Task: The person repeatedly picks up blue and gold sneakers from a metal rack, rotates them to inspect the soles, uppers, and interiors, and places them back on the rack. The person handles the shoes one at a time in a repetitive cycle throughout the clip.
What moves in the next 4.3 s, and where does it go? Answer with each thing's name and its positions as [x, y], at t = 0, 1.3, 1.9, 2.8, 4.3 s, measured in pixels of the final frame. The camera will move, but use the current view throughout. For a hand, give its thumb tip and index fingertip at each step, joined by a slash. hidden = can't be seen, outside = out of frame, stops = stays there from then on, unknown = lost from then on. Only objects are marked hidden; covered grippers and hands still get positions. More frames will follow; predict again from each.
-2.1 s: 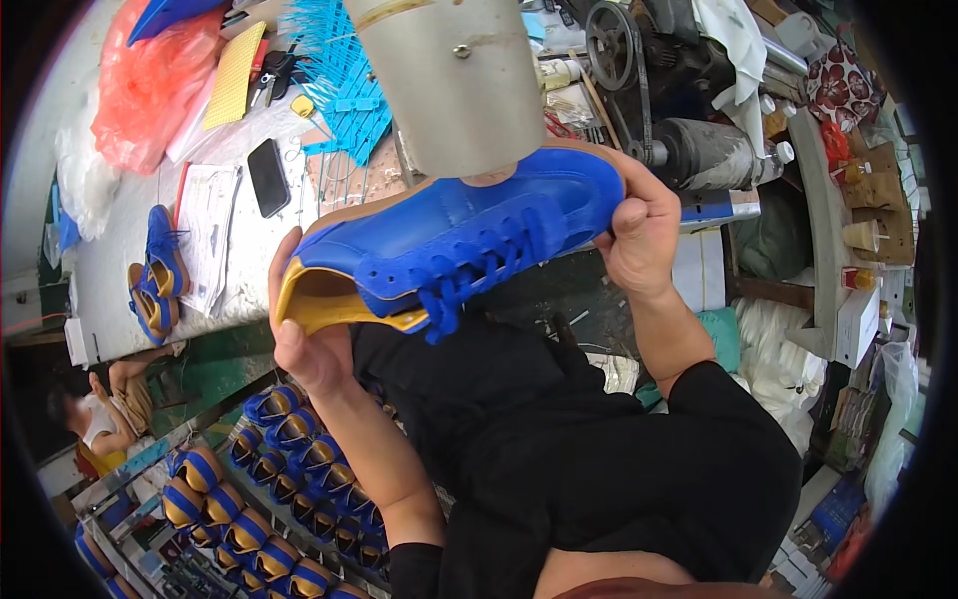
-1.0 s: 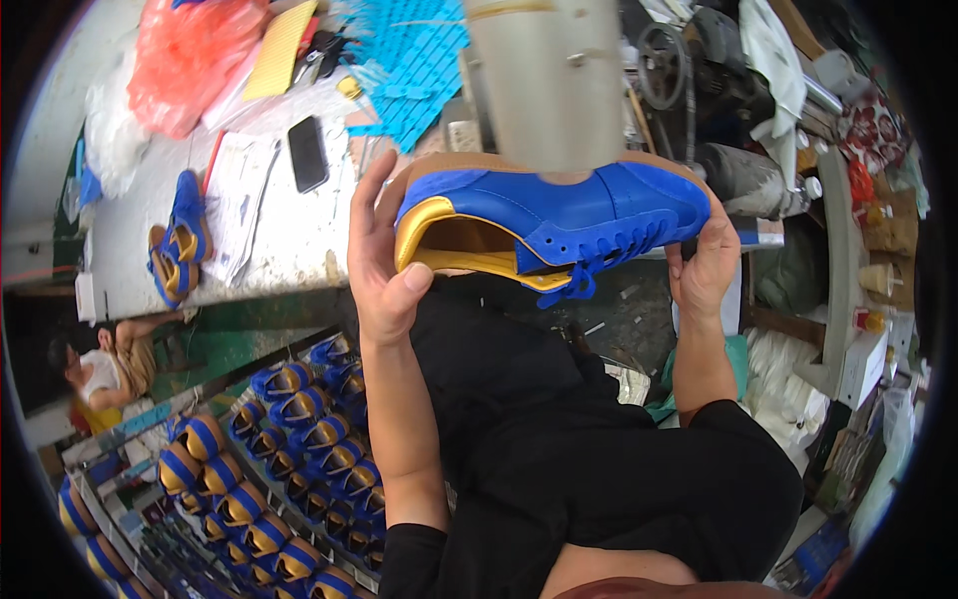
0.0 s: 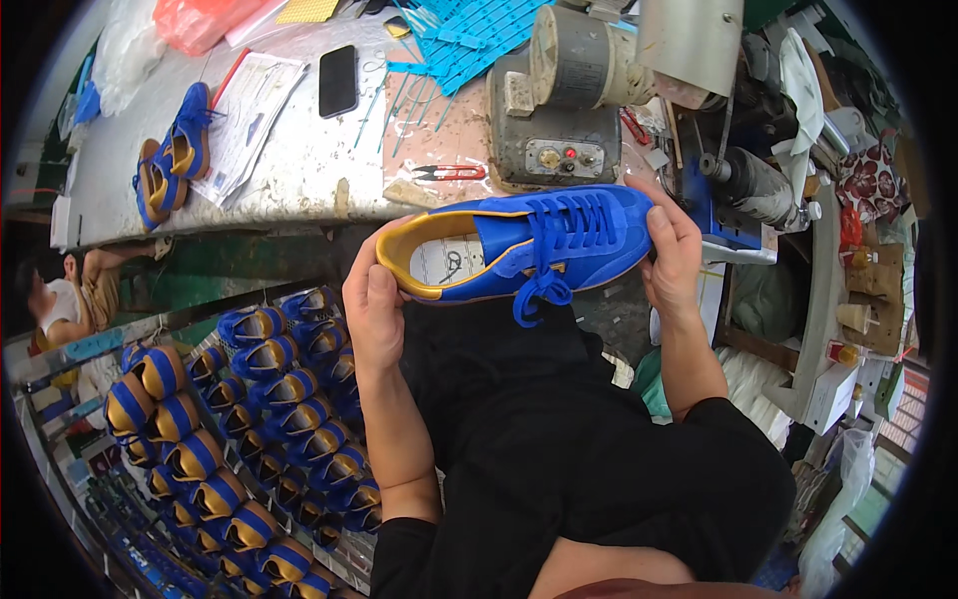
blue and gold sneaker: [516, 244] [432, 351] [428, 451] [415, 465] hidden
left hand: [372, 266]/[402, 224] [454, 440]/[418, 428] [439, 448]/[443, 457] [417, 463]/[421, 472] [225, 212]/[195, 209]
right hand: [654, 205]/[632, 182] [445, 233]/[436, 247] [410, 255]/[403, 256] [405, 250]/[400, 247] [399, 291]/[419, 295]

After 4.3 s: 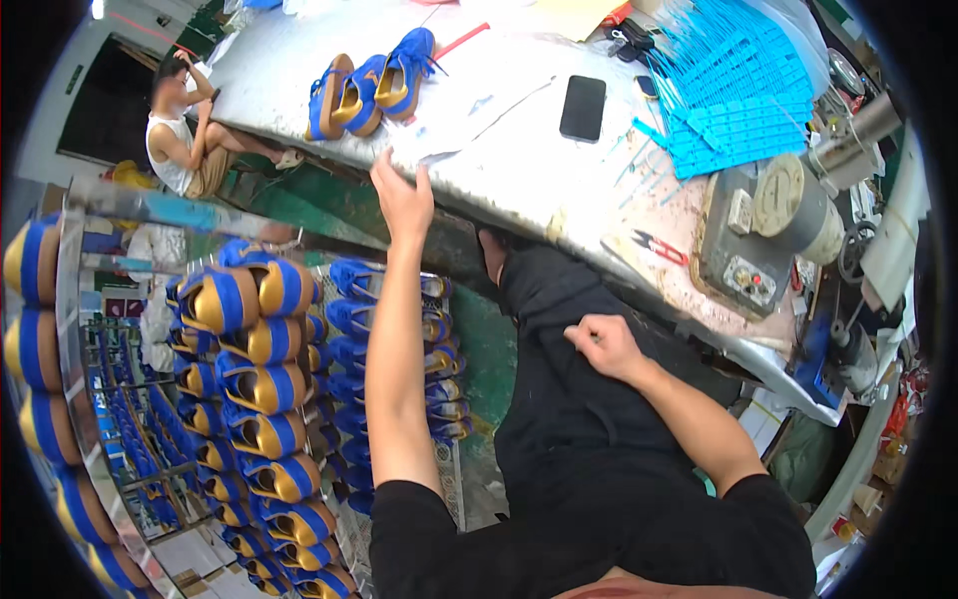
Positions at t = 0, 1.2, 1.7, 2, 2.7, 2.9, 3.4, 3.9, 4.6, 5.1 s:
blue and gold sneaker: [406, 72] [764, 374] [813, 346] [815, 347] [824, 323] [817, 317] [779, 338] [764, 312] [765, 317] [745, 314]
left hand: [421, 169]/[390, 150] [684, 425]/[674, 385] [793, 366]/[768, 278] [806, 359]/[761, 273] [801, 253]/[791, 230] [788, 226]/[782, 216] [746, 303]/[712, 226] [717, 298]/[691, 231] [701, 327]/[662, 234] [685, 355]/[620, 244]
right hand: [573, 330]/[585, 340] [777, 362]/[802, 322] [850, 360]/[848, 326] [852, 369]/[851, 332] [862, 372]/[857, 349] [860, 370]/[855, 350] [846, 380]/[839, 339] [850, 345]/[846, 310] [836, 365]/[840, 298] [833, 351]/[823, 284]

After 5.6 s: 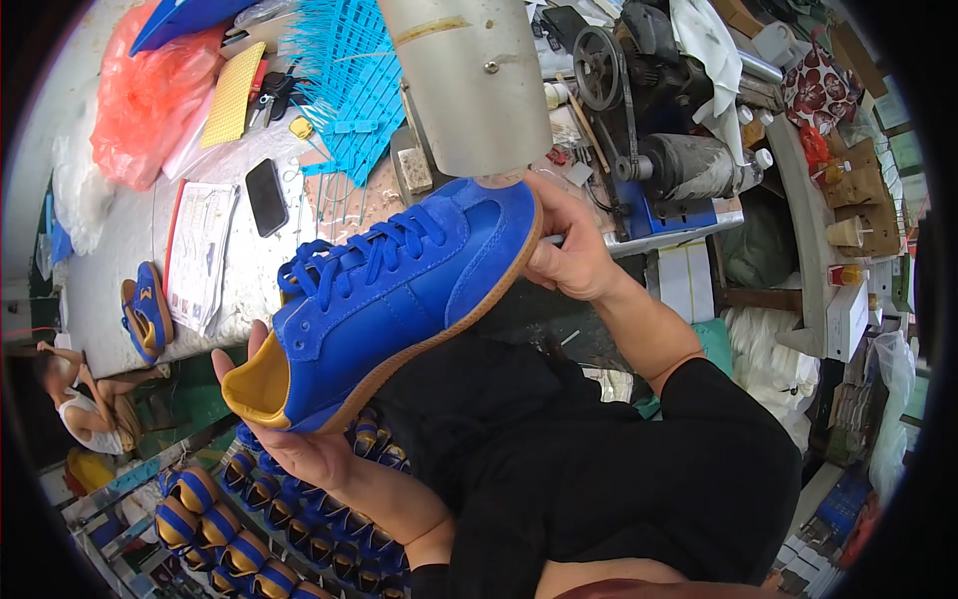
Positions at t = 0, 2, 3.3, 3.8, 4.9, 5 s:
blue and gold sneaker: [389, 302] [467, 294] [439, 243] [427, 230] [480, 276] [497, 269]
small grey cleaning block: [551, 240] [639, 288] [624, 314] [603, 283] hidden hidden
left hand: [262, 436]/[224, 357] [290, 371]/[294, 282] [255, 185]/[313, 159] [256, 190]/[306, 173] [389, 383]/[333, 288] [413, 381]/[355, 280]
right hand: [523, 255]/[490, 171] [664, 258]/[601, 207] [679, 311]/[586, 222] [652, 248]/[555, 189] [634, 212]/[609, 168] [655, 209]/[630, 165]

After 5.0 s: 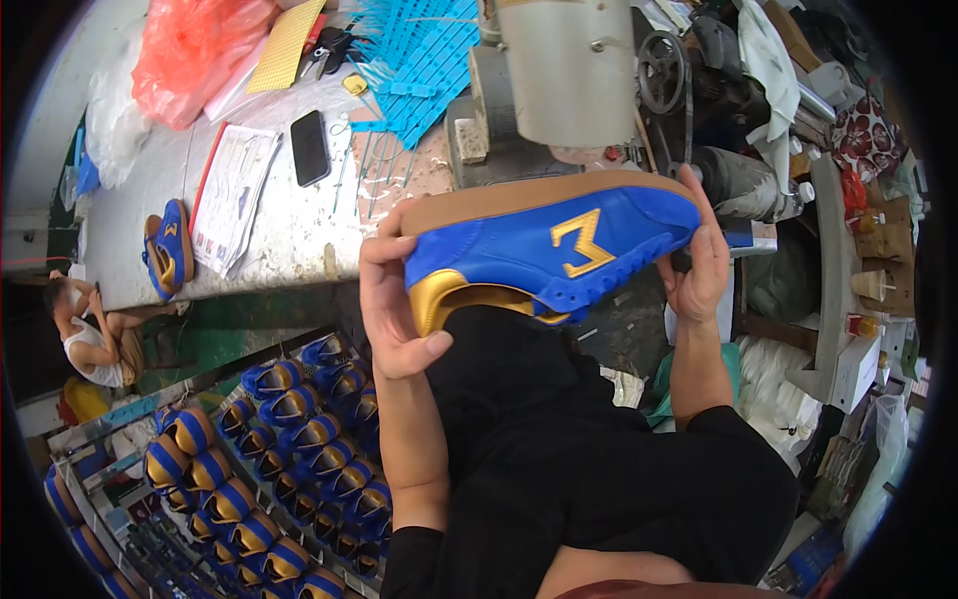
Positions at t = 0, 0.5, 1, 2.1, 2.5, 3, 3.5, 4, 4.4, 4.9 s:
blue and gold sneaker: [548, 247] [607, 217] [556, 198] [449, 203] [445, 267] [396, 361] [370, 399] [380, 404] [440, 451] [458, 477]
left hand: [446, 346]/[404, 235] [485, 286]/[460, 162] [379, 234]/[391, 150] [248, 154]/[313, 136] [288, 327]/[304, 243] [334, 452]/[292, 372] [301, 443]/[325, 417] [386, 458]/[388, 428] [443, 457]/[448, 443] [464, 479]/[461, 470]
right hand: [704, 218]/[685, 171] [756, 235]/[738, 181] [708, 219]/[693, 168] [612, 252]/[591, 180] [615, 240]/[571, 225] [524, 274]/[496, 287] [433, 304]/[437, 333] [363, 345]/[368, 335] [375, 346]/[377, 339] [376, 340]/[378, 336]

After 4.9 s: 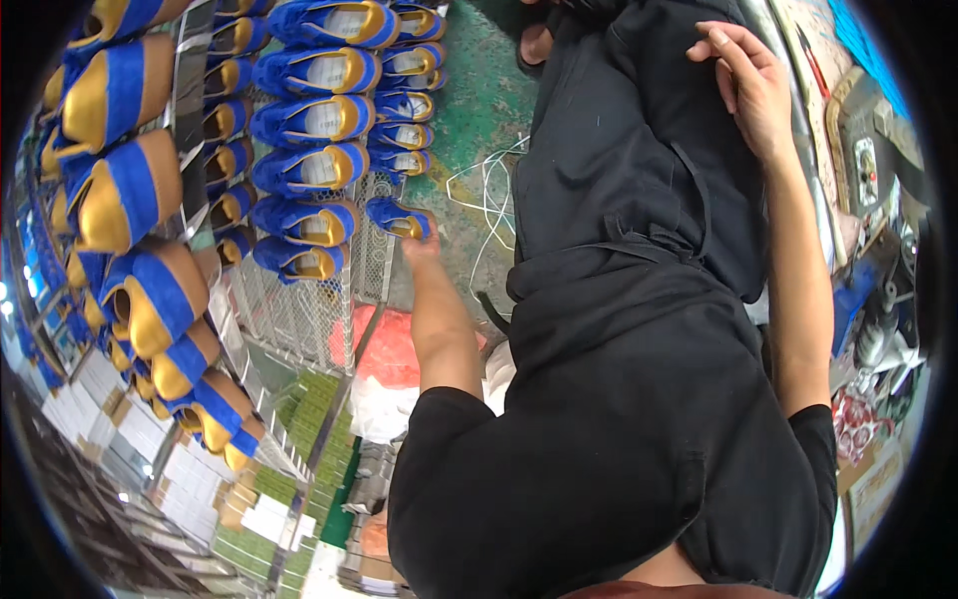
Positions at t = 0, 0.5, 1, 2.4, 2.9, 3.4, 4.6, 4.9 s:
blue and gold sneaker: [400, 220] [374, 202] [377, 203] hidden hidden hidden hidden hidden
blue and gold sneaker: hidden hidden hidden hidden hidden outside [888, 261] [901, 292]
small grey cleaning block: hidden hidden hidden [682, 46] [711, 71] [738, 98] hidden hidden
left hand: [405, 227]/[410, 216] [374, 206]/[377, 197] [380, 207]/[381, 200] unknown
right hand: [719, 34]/[699, 28] [703, 16]/[692, 25] [688, 16]/[680, 26] [660, 25]/[655, 21] [663, 19]/[653, 15] [733, 79]/[716, 75] [883, 366]/[882, 303] [888, 399]/[888, 334]

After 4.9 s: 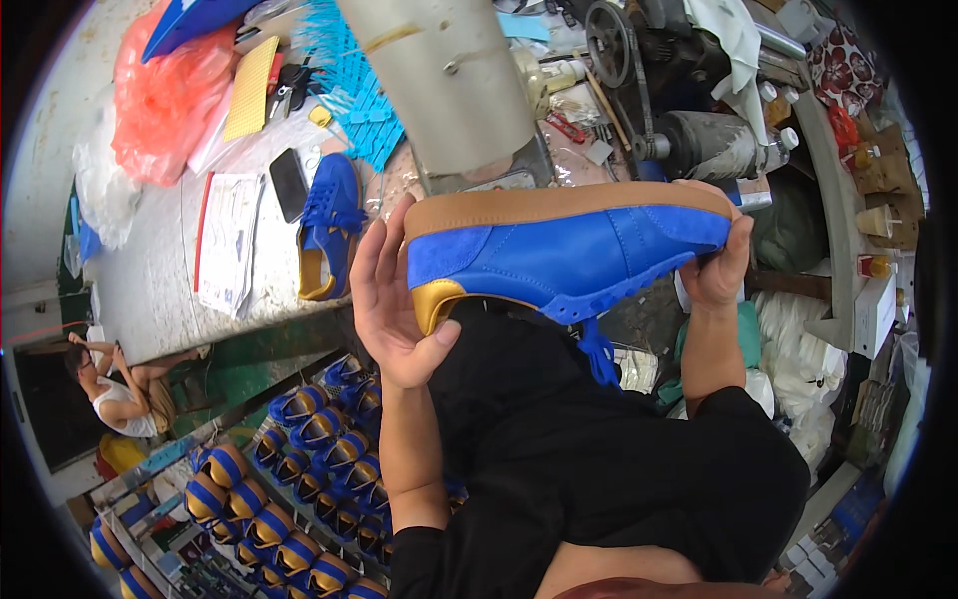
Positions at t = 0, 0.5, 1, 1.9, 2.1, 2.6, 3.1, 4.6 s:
blue and gold sneaker: [561, 255] [572, 197] [492, 222] [477, 316] [489, 340] [469, 388] [489, 406] [484, 400]
small grey cleaning block: hidden [719, 220] [645, 228] hidden hidden hidden [557, 322] [538, 301]
left hand: [455, 327]/[372, 218] [430, 266]/[375, 177] [334, 294]/[316, 232] [392, 368]/[413, 335] [469, 397]/[435, 359] [457, 427]/[420, 348] [502, 433]/[485, 359] [493, 421]/[484, 349]
right hand: [751, 222]/[680, 178] [754, 189]/[691, 150] [653, 187]/[600, 156] [548, 265]/[501, 230] [543, 274]/[500, 252] [511, 340]/[471, 318] [560, 333]/[538, 299] [540, 304]/[534, 301]

